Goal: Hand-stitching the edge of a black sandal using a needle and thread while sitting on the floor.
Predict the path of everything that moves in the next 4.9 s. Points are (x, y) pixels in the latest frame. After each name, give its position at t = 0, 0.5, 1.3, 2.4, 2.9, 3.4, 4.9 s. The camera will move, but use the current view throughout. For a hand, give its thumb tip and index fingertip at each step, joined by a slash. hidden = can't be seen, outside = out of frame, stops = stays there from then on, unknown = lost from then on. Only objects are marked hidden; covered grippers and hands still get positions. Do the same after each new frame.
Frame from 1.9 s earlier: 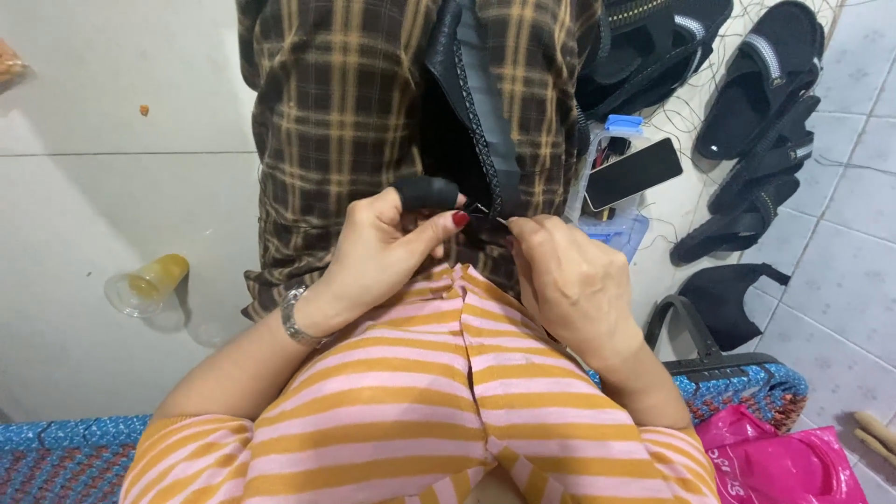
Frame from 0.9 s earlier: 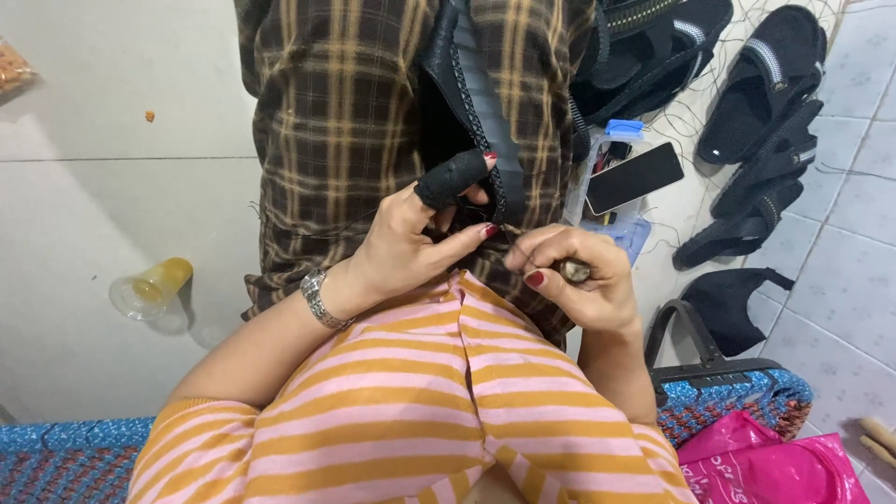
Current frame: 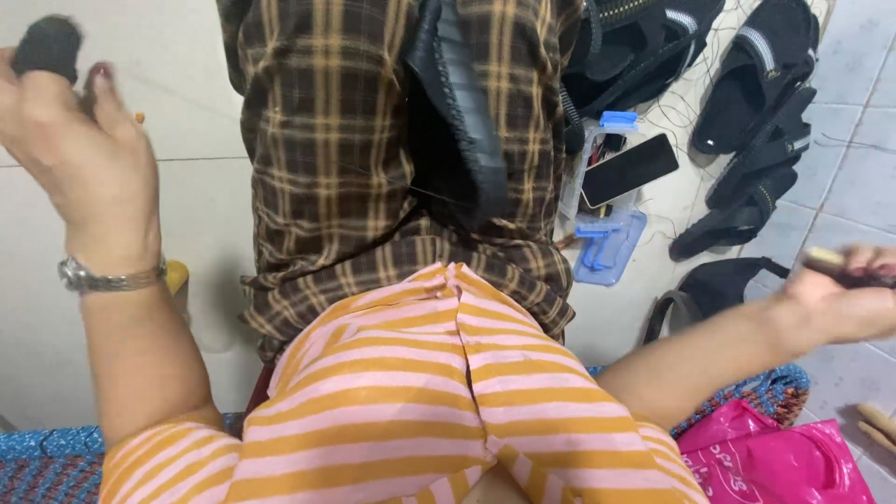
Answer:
black sandal with ridged sole: (456, 109) (462, 109) (462, 104) (478, 105) (486, 90) (485, 94) (501, 127)
stitching awl with wooden handle: (848, 269) (541, 243) (537, 244) (557, 238) (543, 214) (527, 215) (564, 246)
thin black thread: (434, 196) (500, 225) (476, 210) (213, 164) (213, 164) (213, 164) (507, 226)
left hand: (137, 94)/(116, 85) (460, 271)/(464, 255) (467, 188)/(417, 205) (473, 228)/(461, 145) (494, 204)/(484, 154) (476, 207)/(477, 154) (466, 244)/(482, 211)
right hand: (890, 267)/(872, 274) (501, 235)/(507, 222) (492, 219)/(493, 227) (550, 255)/(510, 207) (550, 242)/(518, 199) (548, 240)/(510, 209) (590, 295)/(553, 242)

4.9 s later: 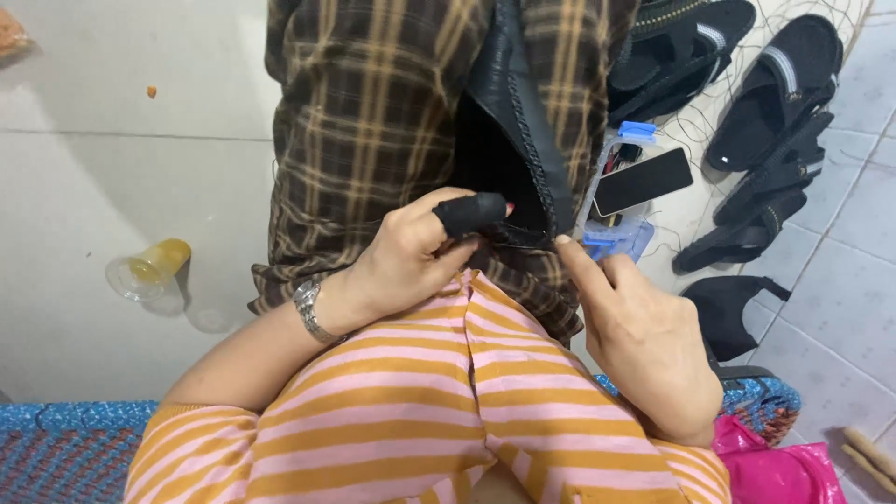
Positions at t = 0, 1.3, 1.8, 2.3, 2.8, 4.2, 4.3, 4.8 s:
black sandal with ridged sole: (518, 126) (485, 113) (498, 109) (488, 108) (486, 110) (486, 110) (486, 110) (502, 109)
stitching awl with wooden handle: (577, 252) (552, 283) (598, 255) (541, 291) outside (574, 237) (576, 237) (587, 245)
thin black thread: (524, 231) (503, 247) (523, 240) (489, 237) (628, 233) (416, 204) (243, 168) (243, 168)
left hand: (477, 246)/(496, 214) (487, 236)/(477, 170) (492, 235)/(492, 208) (434, 227)/(426, 209) (391, 198)/(388, 153) (227, 96)/(152, 74) (361, 145)/(250, 46) (508, 217)/(480, 184)
right hand: (602, 303)/(567, 247) (509, 265)/(513, 260) (567, 258)/(558, 262) (544, 251)/(541, 243) (889, 244)/(895, 257) (563, 256)/(531, 215) (561, 252)/(527, 212) (578, 265)/(544, 201)

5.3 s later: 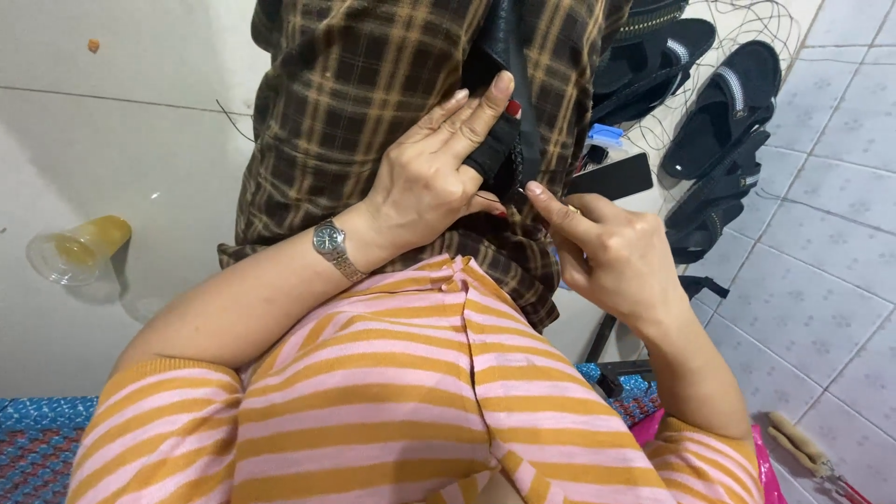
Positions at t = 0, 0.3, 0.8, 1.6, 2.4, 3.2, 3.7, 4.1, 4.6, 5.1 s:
black sandal with ridged sole: (508, 87) (507, 90) (501, 108) (502, 99) (507, 104) (488, 102) (509, 104) (500, 103) (496, 100) (500, 108)
stitching awl with wooden handle: (570, 210) (558, 200) (520, 231) (521, 220) (588, 282) (577, 281) (602, 267) (663, 266) (746, 264) (553, 247)
thin black thread: (234, 125) (234, 125) (441, 197) (496, 213) (531, 236) (514, 238) (548, 231) (476, 241) (565, 227) (500, 211)
left hand: (510, 197)/(457, 181) (504, 197)/(452, 175) (401, 201)/(382, 201) (483, 229)/(488, 211) (500, 224)/(509, 203) (455, 213)/(460, 175) (506, 219)/(508, 176) (466, 260)/(464, 245) (340, 135)/(337, 111) (474, 179)/(447, 196)
right hand: (566, 228)/(533, 185) (556, 224)/(525, 182) (534, 249)/(525, 222) (540, 236)/(530, 214) (536, 281)/(544, 267) (532, 273)/(544, 261) (552, 256)/(569, 276) (500, 257)/(489, 241) (706, 208)/(722, 209) (511, 226)/(511, 240)

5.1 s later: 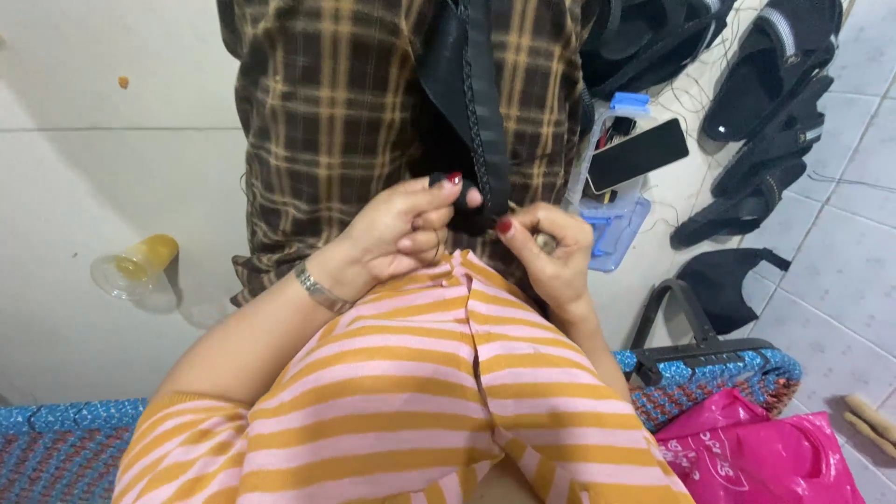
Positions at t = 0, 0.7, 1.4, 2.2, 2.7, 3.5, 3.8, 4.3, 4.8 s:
black sandal with ridged sole: (466, 106) (473, 105) (473, 100) (472, 92) (463, 100) (471, 98) (487, 109) (471, 94) (477, 93)
stitching awl with wooden handle: (542, 242) (535, 216) (562, 220) (516, 210) (508, 219) (500, 218) (526, 229) (565, 245) (567, 244)
thin black thread: (483, 210) (404, 196) (473, 210) (435, 208) (406, 206) (471, 212) (530, 233) (505, 221) (508, 226)
left hand: (453, 180)/(426, 200) (108, 96)/(95, 84) (479, 224)/(453, 180) (491, 219)/(458, 177) (383, 199)/(355, 217) (455, 229)/(460, 212) (461, 248)/(482, 198) (483, 225)/(486, 176) (492, 220)/(487, 180)
right hand: (497, 224)/(499, 238) (554, 254)/(532, 213) (558, 240)/(514, 203) (529, 223)/(500, 203) (517, 239)/(522, 226) (528, 227)/(513, 212) (616, 281)/(564, 225) (512, 244)/(516, 231) (518, 249)/(523, 243)

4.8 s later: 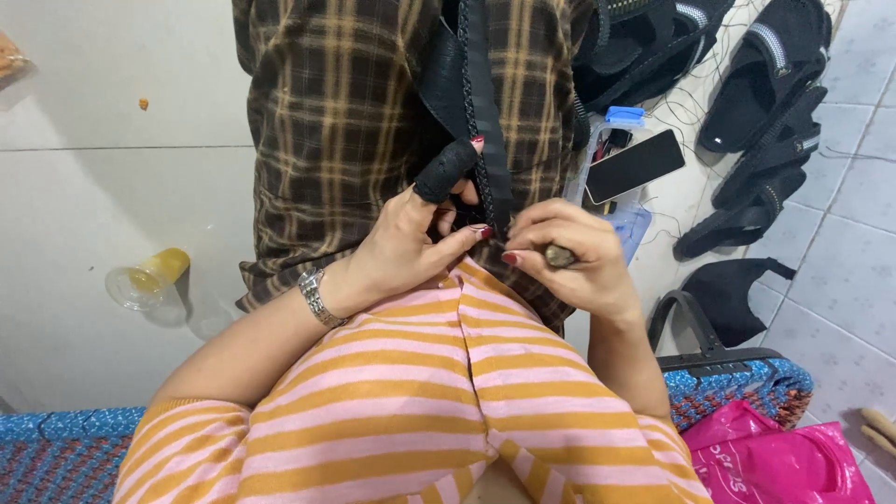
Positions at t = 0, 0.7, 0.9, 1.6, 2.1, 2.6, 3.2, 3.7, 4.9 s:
black sandal with ridged sole: (466, 109) (465, 107) (470, 108) (421, 74) (407, 88) (434, 92) (428, 83) (435, 82) (422, 79)
stitching awl with wooden handle: (559, 255) (548, 258) (567, 250) (481, 231) (424, 219) (426, 205) (453, 210) (442, 204) (418, 198)
thin black thread: (500, 238) (494, 237) (512, 244) hidden hidden hidden hidden hidden (385, 202)
left hand: (484, 232)/(479, 193) (479, 230)/(472, 197) (485, 234)/(476, 199) (467, 210)/(429, 202) (413, 224)/(380, 216) (416, 222)/(384, 220) (417, 219)/(386, 218) (420, 218)/(388, 213) (356, 226)/(346, 212)
right hand: (510, 260)/(515, 254) (500, 252)/(506, 245) (510, 261)/(517, 257) (707, 254)/(725, 233) (452, 244)/(419, 217) (451, 232)/(414, 204) (447, 227)/(406, 199) (437, 220)/(400, 197) (415, 215)/(407, 188)

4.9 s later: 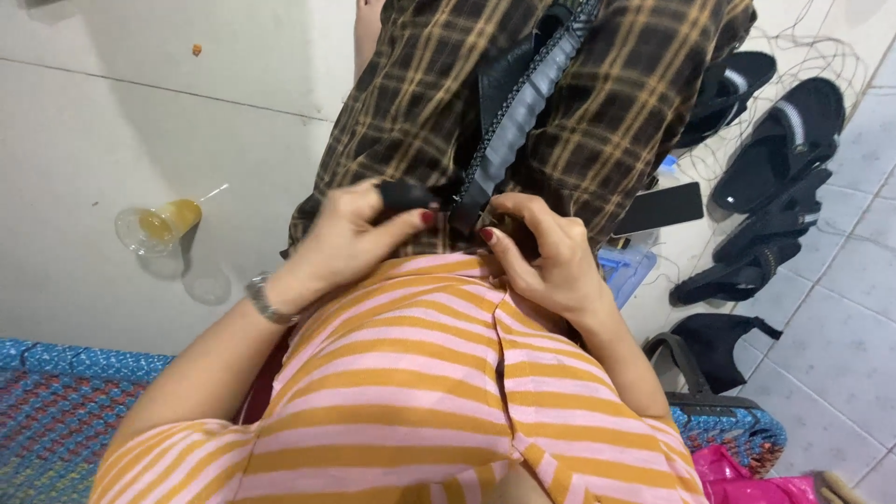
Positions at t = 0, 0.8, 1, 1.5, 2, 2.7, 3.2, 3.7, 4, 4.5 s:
black sandal with ridged sole: (518, 106) (514, 110) (520, 112) (510, 103) (512, 111) (538, 106) (519, 120) (511, 115) stops
stitching awl with wooden handle: (496, 217) (483, 229) (487, 241) (570, 262) (610, 276) (663, 295) (645, 266) (534, 236) (532, 237) (516, 233)
thin black thread: (455, 213) (460, 221) (470, 223) (513, 247) (530, 243) (676, 264) (455, 207) (358, 163) (304, 139) (304, 139)
left hand: (423, 231)/(414, 215) (446, 233)/(441, 210) (467, 239)/(447, 210) (471, 228)/(451, 188) (475, 224)/(458, 175) (501, 239)/(501, 177) (336, 172)/(343, 158) (477, 261)/(451, 172) (471, 249)/(438, 233) (472, 244)/(437, 229)
right hand: (489, 232)/(488, 205) (487, 234)/(479, 212) (497, 251)/(485, 224) (544, 278)/(537, 254) (563, 252)/(560, 239) (757, 286)/(790, 243) (655, 263)/(680, 219) (526, 253)/(500, 218) (521, 249)/(487, 220) (505, 248)/(478, 220)

